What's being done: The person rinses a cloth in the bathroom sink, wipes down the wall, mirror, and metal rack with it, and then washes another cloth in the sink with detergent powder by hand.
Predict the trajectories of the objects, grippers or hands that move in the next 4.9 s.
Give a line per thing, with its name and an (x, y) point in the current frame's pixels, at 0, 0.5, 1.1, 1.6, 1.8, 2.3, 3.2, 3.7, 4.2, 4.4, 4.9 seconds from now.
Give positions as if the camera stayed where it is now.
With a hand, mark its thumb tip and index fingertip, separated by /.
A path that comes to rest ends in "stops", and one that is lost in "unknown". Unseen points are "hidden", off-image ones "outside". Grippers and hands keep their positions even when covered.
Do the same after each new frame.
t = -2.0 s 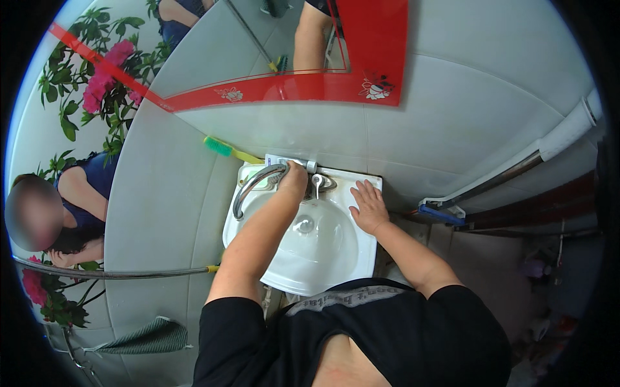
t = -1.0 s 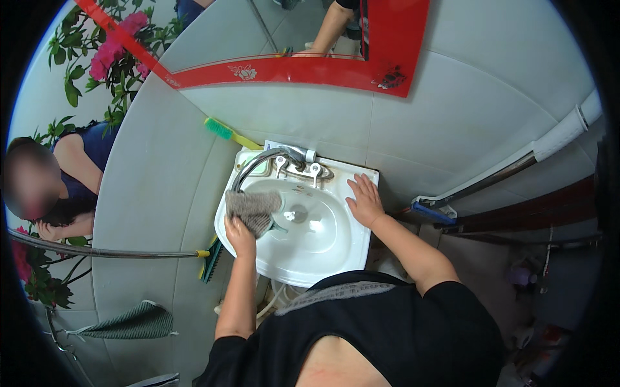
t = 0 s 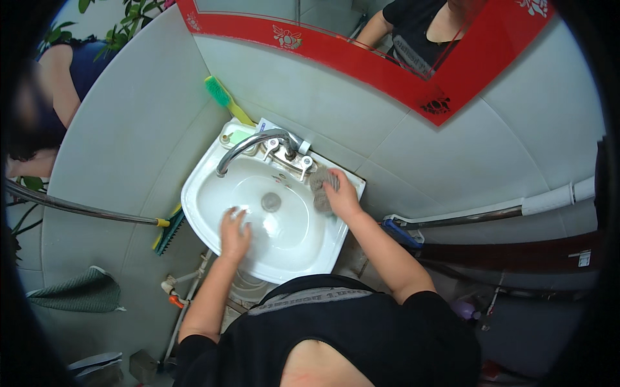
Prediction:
gray-brown striped cloth: (323, 188) (324, 171) (319, 180) (310, 165) (313, 166) (315, 182) (280, 183) (288, 167) (287, 168) (290, 171) (284, 160)
left hand: (246, 226)/(244, 211) (227, 237)/(221, 227) (226, 237)/(220, 226) (226, 237)/(220, 226) (227, 236)/(221, 225) (229, 237)/(222, 227) (281, 195)/(275, 182) (298, 182)/(298, 163) (296, 182)/(297, 162) (294, 191)/(296, 171) (288, 178)/(282, 155)
right hand: (326, 184)/(329, 168) (323, 177)/(318, 163) (322, 189)/(316, 178) (306, 162)/(310, 153) (313, 154)/(319, 150) (318, 173)/(320, 157) (337, 190)/(343, 172) (333, 196)/(340, 177) unknown

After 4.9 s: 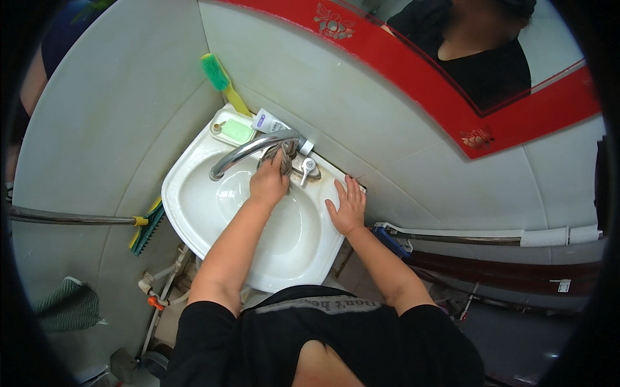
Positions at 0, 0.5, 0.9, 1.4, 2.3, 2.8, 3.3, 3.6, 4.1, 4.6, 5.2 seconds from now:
gray-brown striped cloth: (280, 157) (277, 160) (279, 155) (254, 164) (318, 189) (298, 196) (259, 160) (267, 168) (319, 200) (317, 166) (331, 226)
left hand: (283, 177)/(279, 151) (276, 176)/(278, 151) (279, 169)/(281, 146) (250, 170)/(251, 158) (316, 207)/(311, 177) (295, 206)/(295, 181) (260, 167)/(257, 153) (276, 180)/(270, 164) (320, 214)/(326, 197) (281, 226)/(269, 201) (233, 243)/(226, 224)

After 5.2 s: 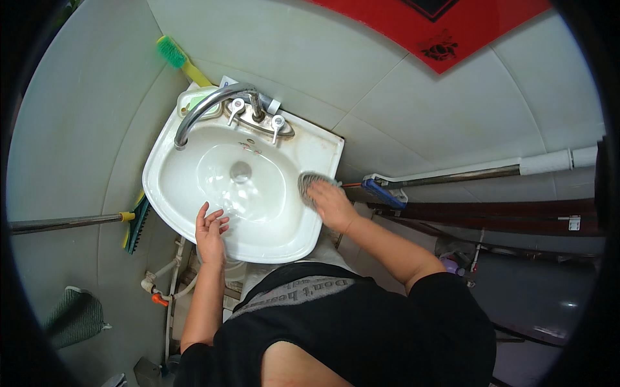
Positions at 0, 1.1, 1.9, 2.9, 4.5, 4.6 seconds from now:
gray-brown striped cloth: (313, 186) (153, 198) (197, 236) (241, 187) (236, 195) (235, 195)
left hand: (216, 221)/(207, 204) (183, 289)/(176, 282) (187, 244)/(178, 233) (230, 205)/(228, 196) (224, 182)/(233, 179) (222, 182)/(230, 178)
right hand: (321, 204)/(311, 190) (158, 189)/(157, 185) (201, 222)/(198, 215) (258, 190)/(261, 187) (233, 175)/(235, 174) (231, 175)/(230, 177)

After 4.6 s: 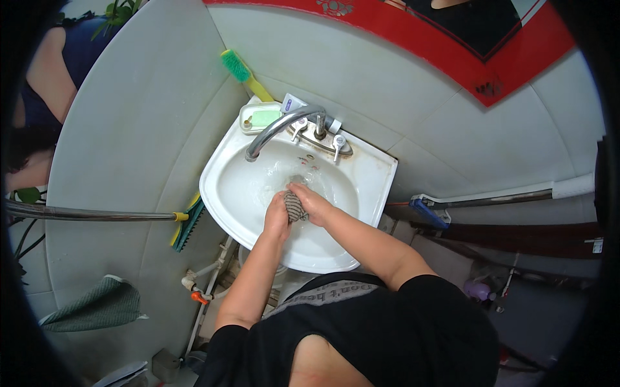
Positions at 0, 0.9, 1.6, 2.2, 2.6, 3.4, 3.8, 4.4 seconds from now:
gray-brown striped cloth: (294, 205) (298, 212) (289, 193) (311, 211) (358, 199) (573, 87) hidden hidden
left hand: (283, 191)/(290, 189) (311, 226)/(313, 211) (287, 203)/(282, 184) (304, 217)/(312, 194) (332, 211)/(334, 198) (348, 205)/(352, 192) (323, 198)/(327, 185) (416, 156)/(439, 128)
right hand: (292, 186)/(290, 187) (304, 216)/(287, 200) (303, 211)/(308, 201) (320, 213)/(319, 198) (389, 185)/(386, 181) unknown

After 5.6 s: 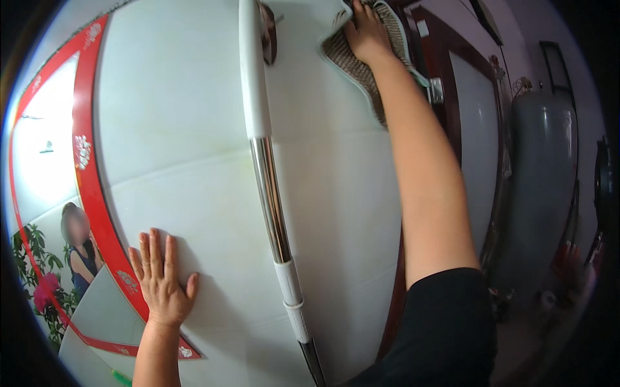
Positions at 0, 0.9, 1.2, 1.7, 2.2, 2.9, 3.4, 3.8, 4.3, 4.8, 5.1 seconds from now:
gray-brown striped cloth: (368, 56) (358, 312) (321, 227) (310, 302) (272, 172) (264, 116) (283, 240) (308, 341) (229, 385) (144, 312) (80, 205)
left hand: (186, 275)/(164, 235) (188, 261)/(170, 227) (186, 261)/(165, 226) (188, 260)/(169, 225) (194, 270)/(174, 234) unknown
right hand: (338, 23)/outside (336, 309)/(343, 287) (300, 217)/(281, 187) (271, 306)/(262, 290) (240, 163)/(261, 101) (238, 86)/(241, 50) (265, 222)/(261, 186) (307, 336)/(301, 318) (193, 349)/(181, 337) (185, 226)/(177, 188) (188, 226)/(179, 185)

